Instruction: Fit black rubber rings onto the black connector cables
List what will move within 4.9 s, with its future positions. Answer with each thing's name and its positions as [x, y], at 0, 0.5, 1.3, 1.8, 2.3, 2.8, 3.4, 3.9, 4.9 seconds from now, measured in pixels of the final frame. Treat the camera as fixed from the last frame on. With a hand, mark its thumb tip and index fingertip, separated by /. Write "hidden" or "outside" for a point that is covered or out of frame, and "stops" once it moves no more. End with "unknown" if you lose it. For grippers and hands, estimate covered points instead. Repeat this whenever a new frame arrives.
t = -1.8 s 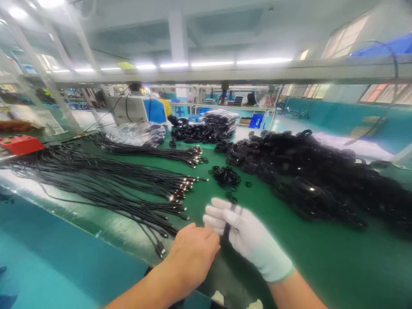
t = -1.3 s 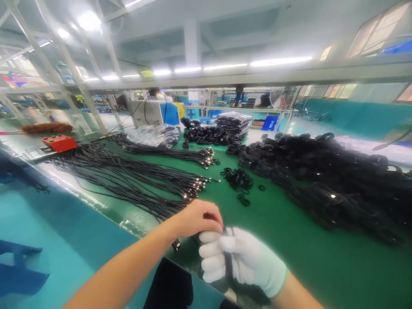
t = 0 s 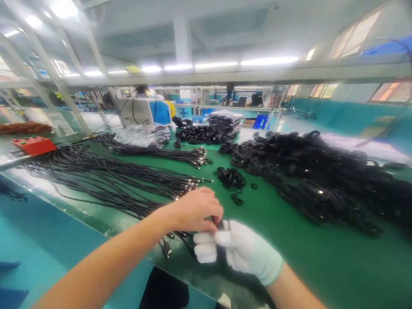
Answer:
black connector cable: [221, 240] [225, 249] [220, 233] [226, 243] [228, 245] [218, 249] [217, 252] [225, 234] [227, 232]
left hand: [219, 231]/[216, 228] [217, 232]/[213, 235] [214, 231]/[217, 225] [218, 239]/[222, 236] [216, 238]/[228, 236] [215, 244]/[228, 243] [209, 234]/[225, 233] [217, 220]/[219, 217] [211, 214]/[210, 210]
right hand: [218, 238]/[206, 233] [222, 241]/[208, 248] [216, 240]/[206, 254] [222, 267]/[218, 284] [224, 270]/[218, 290] [207, 264]/[196, 290] [204, 273]/[199, 239] [219, 230]/[207, 227] [222, 226]/[216, 223]

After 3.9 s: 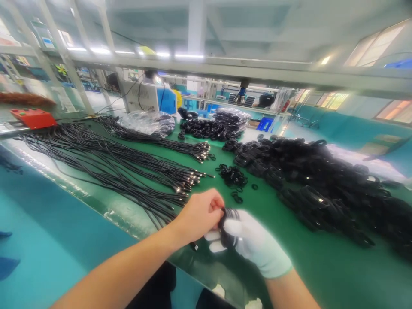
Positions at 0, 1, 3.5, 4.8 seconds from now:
black connector cable: [228, 228] [230, 226] [236, 214] [239, 213]
left hand: [220, 213]/[223, 211] [213, 207]/[212, 204] [237, 236]/[242, 210] [232, 201]/[242, 200]
right hand: [224, 223]/[211, 219] [226, 220]/[220, 216] unknown

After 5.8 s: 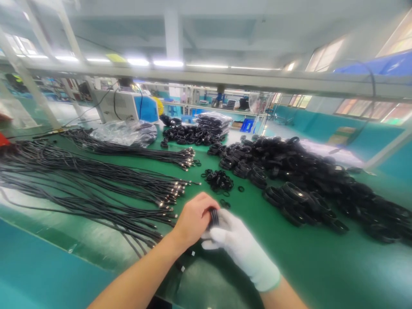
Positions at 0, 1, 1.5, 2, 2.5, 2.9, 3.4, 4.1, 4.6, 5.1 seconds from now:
black connector cable: [213, 219] [212, 227] [210, 226] [214, 234] [224, 213] [313, 184] hidden hidden hidden hidden
black connector cable: hidden hidden hidden hidden hidden hidden hidden [77, 227] [66, 182] [162, 203]
left hand: [206, 212]/[219, 210] [207, 219]/[208, 223] [201, 218]/[211, 217] [206, 232]/[216, 216] [196, 202]/[197, 199] [199, 206]/[199, 206] [202, 215]/[206, 214] [74, 229]/[80, 226] [61, 180]/[76, 185] [171, 202]/[175, 201]
right hand: [212, 230]/[208, 213] [210, 234]/[204, 220] [206, 240]/[201, 219] [219, 225]/[199, 235] [224, 223]/[222, 209] [308, 185]/[313, 179] [277, 187]/[280, 176] [200, 224]/[206, 209] [204, 219]/[209, 207] [191, 252]/[181, 266]

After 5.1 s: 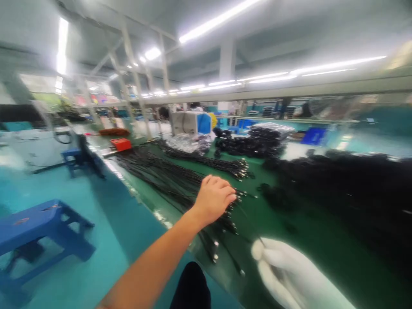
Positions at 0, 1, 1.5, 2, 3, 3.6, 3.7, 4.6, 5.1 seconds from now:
black connector cable: [233, 199] [267, 252] [289, 248] [309, 248] [293, 244] [285, 256] [288, 251] [282, 250] [287, 238]
left hand: [239, 200]/[242, 200] [249, 247]/[244, 255] [277, 229]/[276, 234] unknown
right hand: [264, 248]/[254, 257] [343, 212]/[331, 205] [298, 242]/[268, 235] [309, 227]/[288, 222] [309, 226]/[285, 216] [296, 243]/[268, 228] [299, 232]/[274, 217] [281, 230]/[267, 219] [293, 217]/[280, 206]

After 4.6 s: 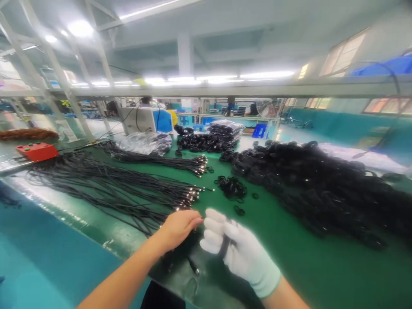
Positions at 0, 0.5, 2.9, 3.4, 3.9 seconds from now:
black connector cable: [225, 245] [233, 228] hidden hidden outside
right hand: [224, 225]/[214, 217] [236, 208]/[227, 200] unknown

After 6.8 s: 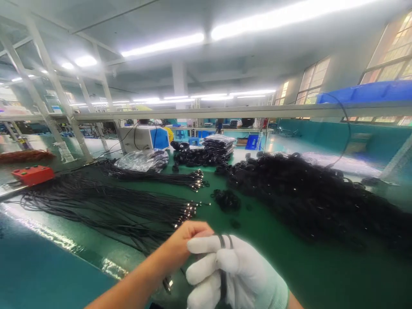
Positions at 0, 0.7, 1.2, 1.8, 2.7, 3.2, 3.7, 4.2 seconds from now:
black connector cable: [223, 268] [224, 290] [233, 251] [217, 305] [211, 275] [209, 288] [217, 295] [217, 281]
left hand: [214, 233]/[212, 250] [217, 265]/[214, 264] [206, 286]/[212, 298] [209, 265]/[211, 276] [205, 270]/[204, 268] [204, 254]/[208, 259] [211, 267]/[208, 266] [213, 262]/[209, 262]
right hand: [225, 254]/[195, 246] [220, 277]/[201, 281] [230, 231]/[220, 225] [210, 296]/[199, 294] [206, 264]/[197, 256] [200, 272]/[190, 276] [215, 278]/[203, 289] [216, 273]/[206, 292]

